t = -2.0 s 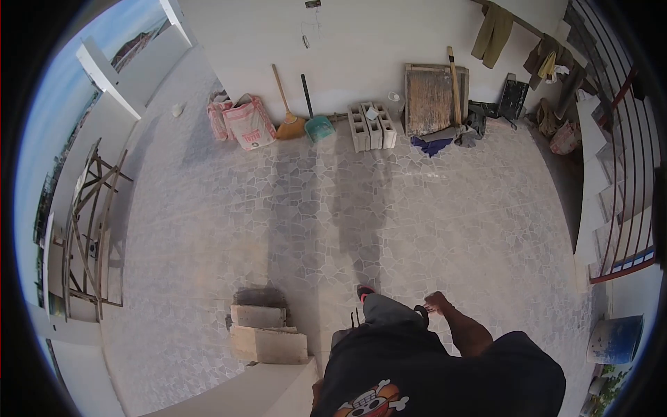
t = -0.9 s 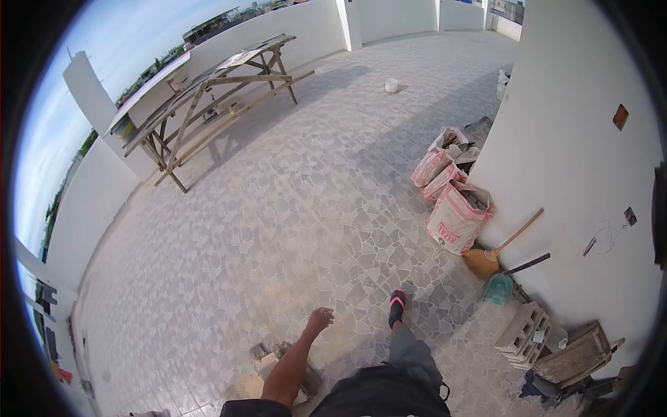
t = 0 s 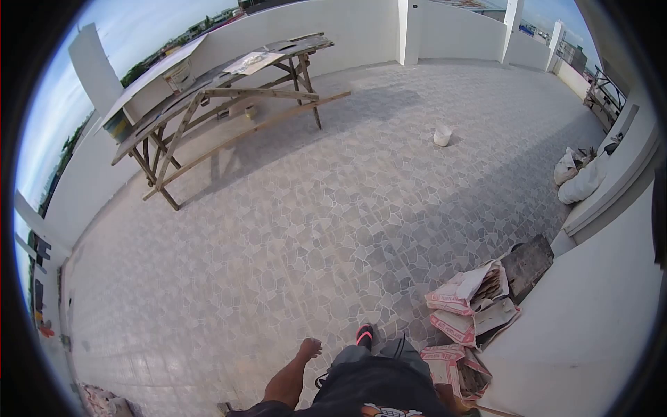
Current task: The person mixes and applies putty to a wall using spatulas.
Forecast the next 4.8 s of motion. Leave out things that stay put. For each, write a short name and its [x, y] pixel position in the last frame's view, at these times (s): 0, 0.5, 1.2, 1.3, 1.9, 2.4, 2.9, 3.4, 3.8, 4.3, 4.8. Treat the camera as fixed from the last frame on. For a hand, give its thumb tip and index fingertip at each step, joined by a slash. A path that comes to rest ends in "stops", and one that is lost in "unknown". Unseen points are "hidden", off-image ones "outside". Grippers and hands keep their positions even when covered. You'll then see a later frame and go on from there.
left hand: [322, 344]/[323, 345] [362, 205]/[363, 208] [366, 122]/[367, 126] [365, 89]/[365, 93] [373, 94]/[372, 95] [350, 57]/[350, 60] [345, 60]/[347, 62] [341, 57]/[340, 58] [305, 46]/[305, 49] [295, 39]/[294, 42] [279, 32]/[278, 34]
right hand: [433, 388]/[433, 384] [454, 253]/[453, 254] [443, 140]/[441, 143] [436, 128]/[435, 131] [424, 66]/[424, 69] [401, 67]/[402, 70] [383, 51]/[383, 52] [346, 36]/[347, 38] [328, 37]/[328, 39] [292, 44]/[293, 45] [268, 52]/[268, 54]

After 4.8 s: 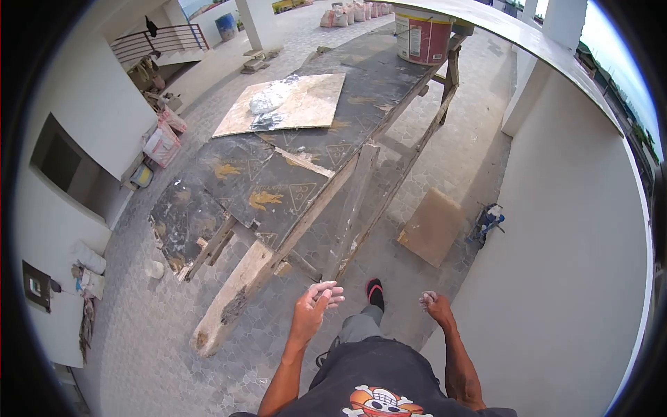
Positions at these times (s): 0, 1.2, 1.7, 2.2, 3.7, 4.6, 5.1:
beige marble tile with putty: [281, 103] [290, 112] [290, 121] [288, 124] [321, 53] [368, 185] [380, 184]
wide putty-speckled metal spatula: [286, 81] [282, 74] [279, 78] [280, 79] [277, 28] [324, 147] [328, 148]
smaller dark metal spatula: [267, 121] [268, 114] [270, 127] [271, 133] [350, 46] [404, 196] [413, 206]
left hand: [329, 291]/[334, 283] [267, 120]/[258, 141] [255, 128]/[256, 142] [253, 128]/[256, 140] [347, 2]/[353, 14] [394, 174]/[397, 181] [400, 177]/[402, 183]
right hand: [425, 295]/[424, 296] [293, 73]/[301, 73] [290, 79]/[301, 79] [291, 82]/[300, 82] [282, 14]/[283, 19] [316, 146]/[315, 146] [322, 146]/[320, 146]

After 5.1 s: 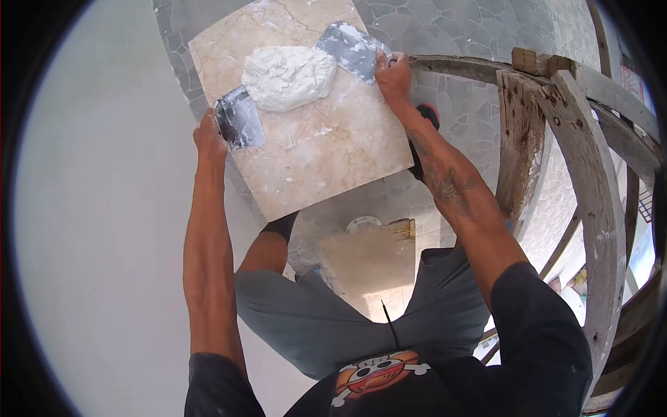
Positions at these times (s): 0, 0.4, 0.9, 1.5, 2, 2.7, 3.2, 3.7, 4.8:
beige marble tile with putty: [300, 106] [303, 99] [307, 104] [317, 102] [320, 102] [319, 101] [339, 110] stops
wide putty-speckled metal spatula: [354, 51] [355, 54] [358, 65] [361, 65] [366, 67] [365, 69] [342, 19] [323, 229] outside
smaller dark metal spatula: [239, 118] [247, 114] [267, 127] [289, 127] [293, 126] [295, 124] [287, 94] stops
left hand: [216, 109]/[219, 109] [216, 110]/[220, 109] [218, 111]/[225, 115] [222, 115]/[227, 126] [233, 113]/[230, 125] [235, 110]/[230, 125] [207, 125]/[194, 109] [359, 404]/[345, 392] [369, 411]/[367, 407]
right hand: [377, 52]/[391, 57] [380, 55]/[393, 61] [383, 63]/[394, 74] [384, 66]/[398, 75] [389, 69]/[400, 79] [390, 72]/[400, 81] [387, 21]/[404, 21] [415, 249]/[412, 206] outside

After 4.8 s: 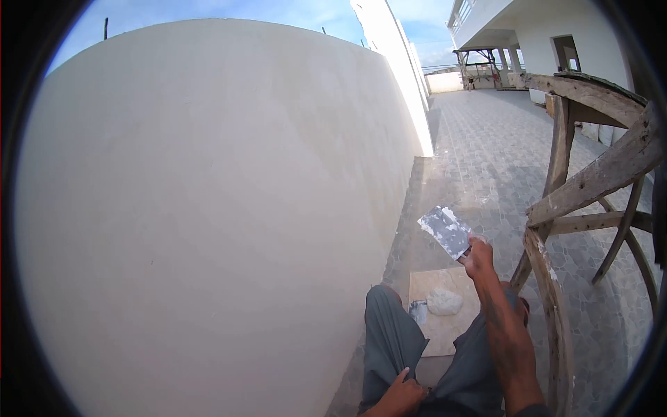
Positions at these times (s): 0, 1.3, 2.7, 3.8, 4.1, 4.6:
wide putty-speckled metal spatula: [447, 231] [418, 237] [409, 235] [412, 244] stops
smaller dark metal spatula: [419, 312] [419, 312] hidden [453, 257] [452, 240] [443, 242]
left hand: [417, 402]/[418, 397] [414, 229]/[415, 233] [407, 232]/[406, 235] [403, 235]/[405, 237] [404, 232]/[408, 235] [406, 227]/[413, 231]
right hand: [470, 235]/[467, 233] [434, 218]/[437, 222] [416, 307]/[425, 304] [456, 249]/[453, 249] [447, 221]/[443, 226] [435, 221]/[433, 227]

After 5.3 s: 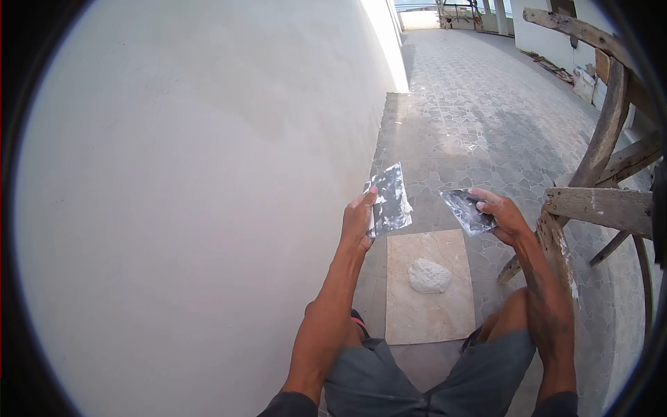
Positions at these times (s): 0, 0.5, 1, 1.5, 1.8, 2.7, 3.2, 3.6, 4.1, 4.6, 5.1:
wide putty-speckled metal spatula: [389, 201] [387, 218] stops
smaller dark metal spatula: [468, 211] [476, 205] [488, 204] [485, 208] [481, 216] [480, 217] [489, 204] [495, 202] [490, 204] [463, 203] [446, 273]
left hand: [375, 188]/[382, 190] [376, 205]/[381, 208] [370, 208]/[376, 210] [370, 208]/[375, 210] [370, 209]/[375, 210] [371, 209]/[376, 211] [369, 209]/[375, 210] [369, 209]/[374, 211] [371, 208]/[376, 209] [374, 203]/[375, 204] [377, 204]/[375, 206]
right hand: [480, 204]/[471, 196] [487, 214]/[478, 199] [489, 230]/[487, 201] [484, 234]/[487, 199] [486, 217]/[483, 213] [484, 211]/[489, 228] [498, 197]/[489, 201] [500, 202]/[492, 195] [496, 205]/[487, 196] [467, 202]/[464, 201] [451, 282]/[448, 273]

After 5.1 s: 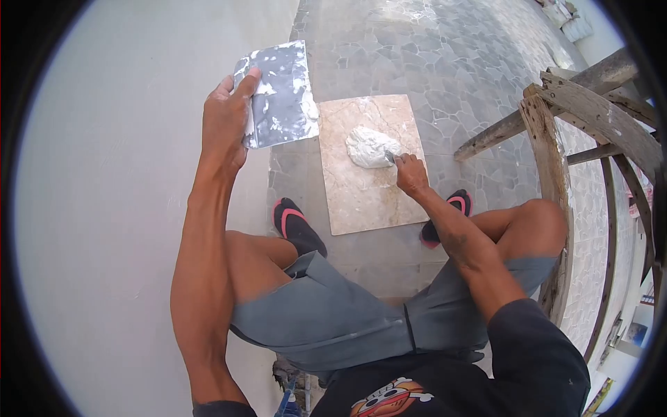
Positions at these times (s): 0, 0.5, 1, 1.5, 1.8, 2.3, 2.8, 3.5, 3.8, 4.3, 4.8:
wide putty-speckled metal spatula: [276, 95] [277, 97] [278, 99] [279, 100] [279, 101] [279, 101] [280, 102] [282, 101] [283, 102] stops
smaller dark metal spatula: [393, 157] [393, 175] [389, 170] [392, 179] [396, 177] [385, 179] [392, 168] [398, 174] [399, 175] [410, 192] [370, 184]
left hand: [259, 71]/[261, 75] [266, 69]/[260, 73] [268, 71]/[265, 75] [270, 73]/[265, 77] [270, 73]/[263, 77] [269, 73]/[263, 77] [270, 74]/[266, 77] [271, 75]/[269, 78] [270, 76]/[262, 78] [272, 78]/[264, 80] [276, 80]/[273, 83]
right hand: [401, 168]/[396, 156] [389, 182]/[387, 169] [383, 178]/[383, 168] [385, 183]/[384, 175] [387, 181]/[389, 179] [376, 184]/[378, 182] [383, 175]/[384, 169] [389, 175]/[391, 174] [393, 180]/[394, 174] [414, 186]/[411, 185] [377, 179]/[377, 176]

